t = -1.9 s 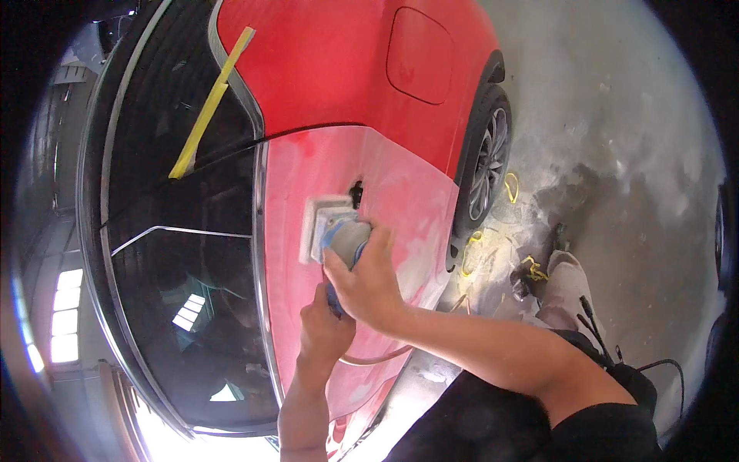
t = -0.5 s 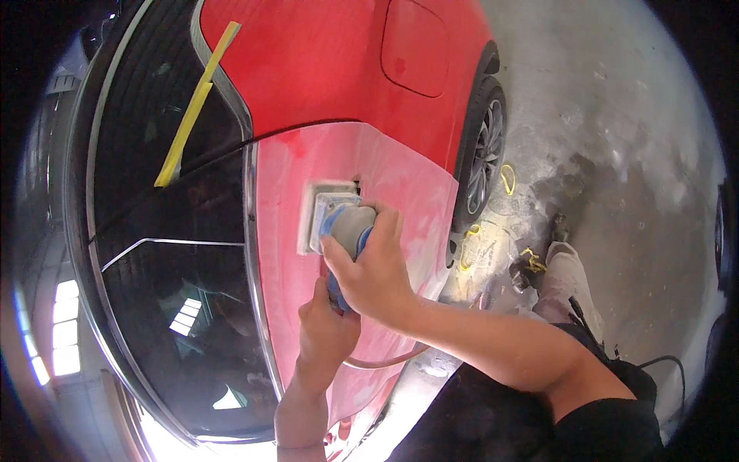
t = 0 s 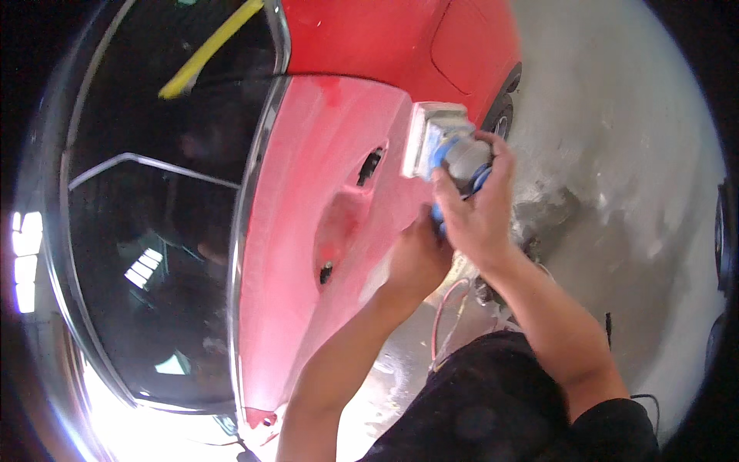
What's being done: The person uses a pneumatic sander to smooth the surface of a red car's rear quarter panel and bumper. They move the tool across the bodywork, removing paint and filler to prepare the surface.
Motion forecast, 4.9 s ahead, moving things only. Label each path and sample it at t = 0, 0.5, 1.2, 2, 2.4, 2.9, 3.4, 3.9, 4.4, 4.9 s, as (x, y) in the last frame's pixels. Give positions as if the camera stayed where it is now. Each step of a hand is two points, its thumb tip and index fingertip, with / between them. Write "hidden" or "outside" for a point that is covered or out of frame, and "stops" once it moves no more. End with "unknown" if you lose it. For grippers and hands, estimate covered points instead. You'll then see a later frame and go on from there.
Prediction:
blue and grey pneumatic sander: (448, 152) (420, 157) (619, 153) hidden hidden hidden hidden hidden outside outside
red air hose: (436, 323) (441, 319) (536, 253) (638, 197) (635, 43) (630, 5) outside outside outside outside
left hand: (446, 234)/(438, 206) (477, 209)/(463, 180) (532, 267)/(523, 262) (588, 233)/(586, 232) (597, 36)/(594, 41) (616, 3)/(617, 10) outside outside outside outside
right hand: (430, 179)/(472, 140) (417, 191)/(433, 153) (625, 165)/(631, 157) unknown

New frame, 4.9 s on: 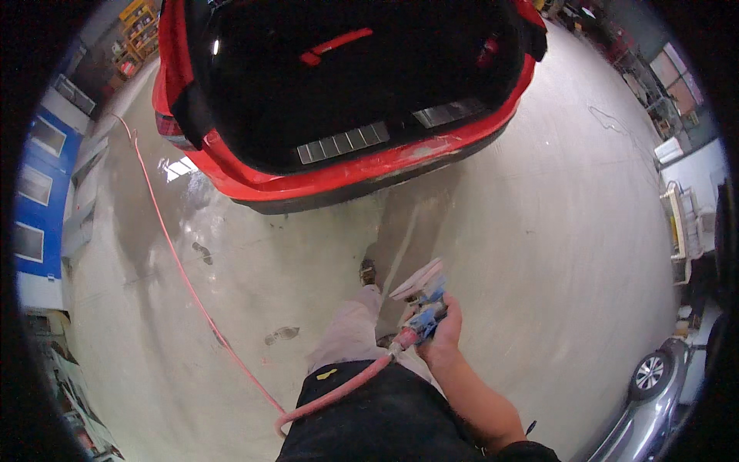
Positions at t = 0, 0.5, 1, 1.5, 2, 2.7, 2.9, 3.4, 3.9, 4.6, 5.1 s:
blue and grey pneumatic sander: (424, 303) (549, 238) (523, 175) (472, 138) (463, 156) (453, 177) (459, 196) (454, 224) (409, 186) (372, 175) (388, 169)
red air hose: (283, 418) (338, 310) (419, 246) (415, 167) (377, 195) (357, 207) (370, 205) (380, 236) (360, 209) (292, 205) (292, 203)
left hand: (300, 420)/(300, 423) (325, 313)/(322, 309) (415, 253)/(411, 249) (475, 193)/(453, 195) (471, 204)/(456, 204) (437, 231)/(425, 223) (386, 225)/(375, 211) (387, 192)/(377, 170) (331, 201)/(314, 185) (337, 193)/(326, 178) (338, 193)/(326, 178)
right hand: (452, 293)/(429, 294) (569, 237)/(553, 229) (549, 179)/(524, 166) (494, 139)/(472, 136) (468, 155)/(473, 153) (451, 184)/(467, 168) (458, 199)/(472, 188) (451, 222)/(473, 219) (405, 193)/(424, 176) (375, 182)/(386, 165) (387, 175)/(398, 161)

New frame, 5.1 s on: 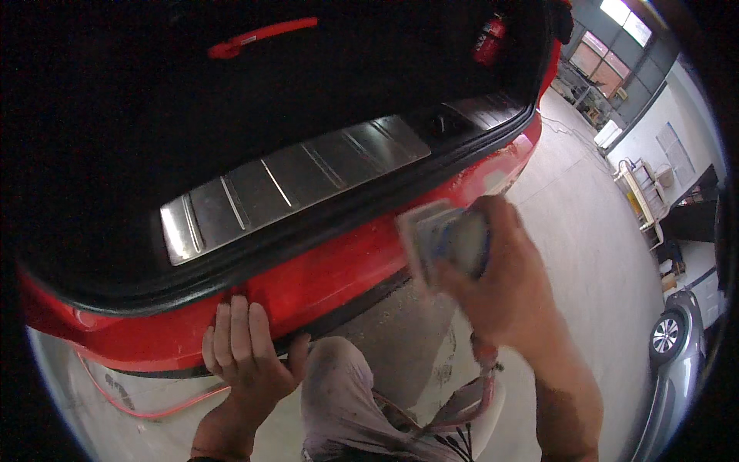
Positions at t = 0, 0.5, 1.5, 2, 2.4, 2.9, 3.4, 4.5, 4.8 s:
blue and grey pneumatic sander: (448, 243) (458, 242) (452, 244) (424, 266) (408, 279) (409, 271) (421, 265) (475, 247) (461, 253)
red air hose: (173, 410) (178, 411) (405, 403) (403, 395) (404, 392) (419, 377) (428, 378) (406, 390) (395, 396)
left hand: (301, 334)/(255, 304) (300, 332)/(254, 303) (297, 333)/(257, 305) (292, 331)/(256, 305) (291, 328)/(254, 303) (288, 329)/(252, 305) (317, 318)/(281, 287) (329, 323)/(289, 292) (330, 324)/(292, 292)
right hand: (451, 262)/(478, 214) (452, 268)/(481, 222) (451, 263)/(485, 218) (432, 280)/(467, 231) (424, 294)/(460, 241) (420, 289)/(462, 238) (423, 289)/(467, 239) (462, 257)/(502, 229) (448, 272)/(490, 239)

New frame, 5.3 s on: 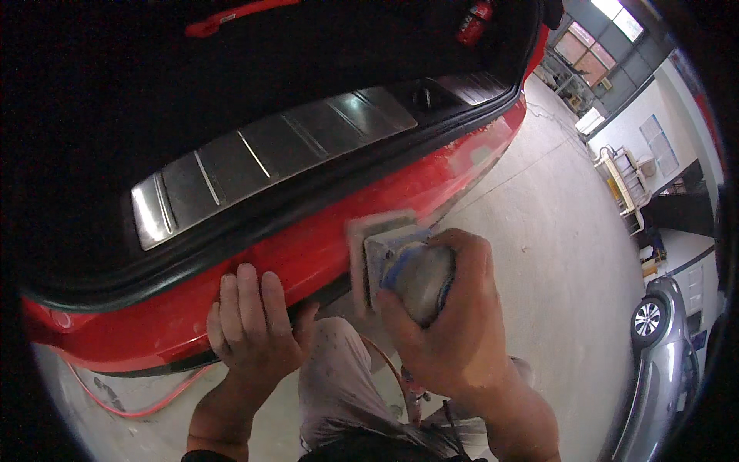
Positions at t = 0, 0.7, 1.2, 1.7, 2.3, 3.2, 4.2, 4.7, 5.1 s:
blue and grey pneumatic sander: (404, 268) (425, 230) (508, 276) (510, 288) (502, 292) (515, 311) (531, 302) (510, 295) (442, 231)
red air hose: (390, 367) (431, 364) (416, 338) (419, 331) (411, 329) (323, 334) (358, 318) (332, 331) (333, 331)
left hand: (309, 305)/(267, 272) (310, 294)/(270, 261) (366, 260)/(336, 221) (438, 221)/(434, 171) (354, 268)/(339, 233) (514, 344)/(520, 296) (537, 362)/(544, 302) (475, 363)/(479, 332) (493, 340)/(483, 326)
right hand: (423, 269)/(460, 226) (433, 245)/(465, 202) (521, 281)/(523, 263) (524, 295)/(517, 279) (519, 294)/(515, 277) (547, 312)/(496, 280) (550, 315)/(514, 285) (548, 304)/(514, 273) (452, 247)/(478, 185)

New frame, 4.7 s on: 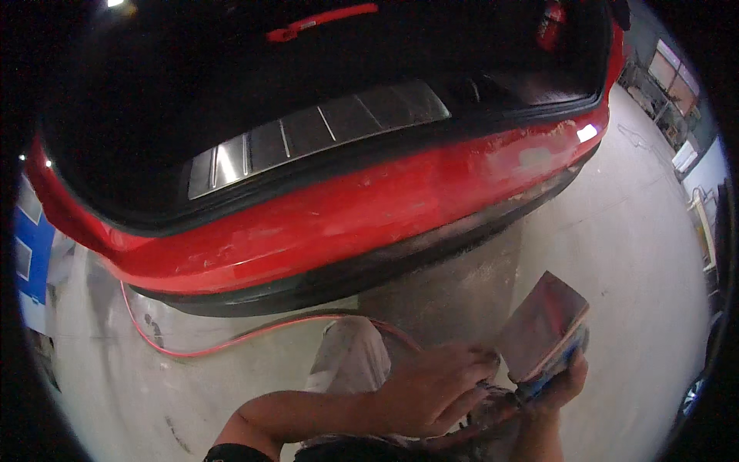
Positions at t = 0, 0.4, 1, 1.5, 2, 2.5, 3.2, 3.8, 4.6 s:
blue and grey pneumatic sander: (547, 335) (444, 229) (472, 219) (463, 229) (455, 223) (402, 229) (426, 219) (391, 232) (558, 249)
red air hose: (335, 315) (345, 319) (364, 333) (325, 409) (323, 412) (311, 403) (330, 401) (341, 401) (336, 314)
left hand: (475, 402)/(490, 366) (505, 382)/(503, 363) (471, 376)/(459, 354) (400, 326)/(400, 294) (390, 305)/(380, 276) (338, 331)/(339, 294) (370, 325)/(368, 281) (340, 349)/(326, 312) (491, 355)/(472, 327)
right hand: (587, 358)/(560, 310) (451, 248)/(494, 179) (463, 216)/(517, 191) (496, 212)/(518, 179) (492, 178)/(543, 188) (449, 194)/(506, 203) (457, 189)/(512, 199) (418, 219)/(476, 204) (583, 252)/(583, 246)

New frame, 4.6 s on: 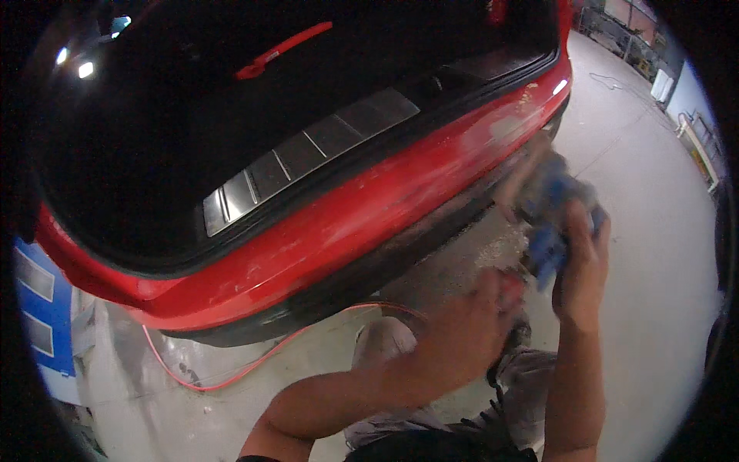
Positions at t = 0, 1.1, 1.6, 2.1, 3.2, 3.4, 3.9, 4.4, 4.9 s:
blue and grey pneumatic sander: (552, 202) (562, 261) (547, 266) (495, 212) (338, 262) (329, 268) (355, 242) (349, 237) (351, 236)
red air hose: (369, 305) (439, 306) (444, 321) (419, 315) (313, 307) (313, 323) (314, 340) stops
left hand: (516, 312)/(494, 291) (381, 260)/(335, 222) (431, 240)/(422, 185) (382, 271)/(358, 225) (284, 305)/(246, 279) (286, 302)/(249, 278) (283, 303)/(249, 279) (284, 305)/(246, 281) (277, 302)/(246, 280)
right hand: (574, 199)/(575, 195) (592, 272)/(571, 264) (571, 279)/(569, 249) (511, 242)/(539, 172) (347, 295)/(358, 215) (342, 300)/(354, 220) (343, 280)/(386, 198) (347, 277)/(373, 203) (344, 286)/(378, 208)

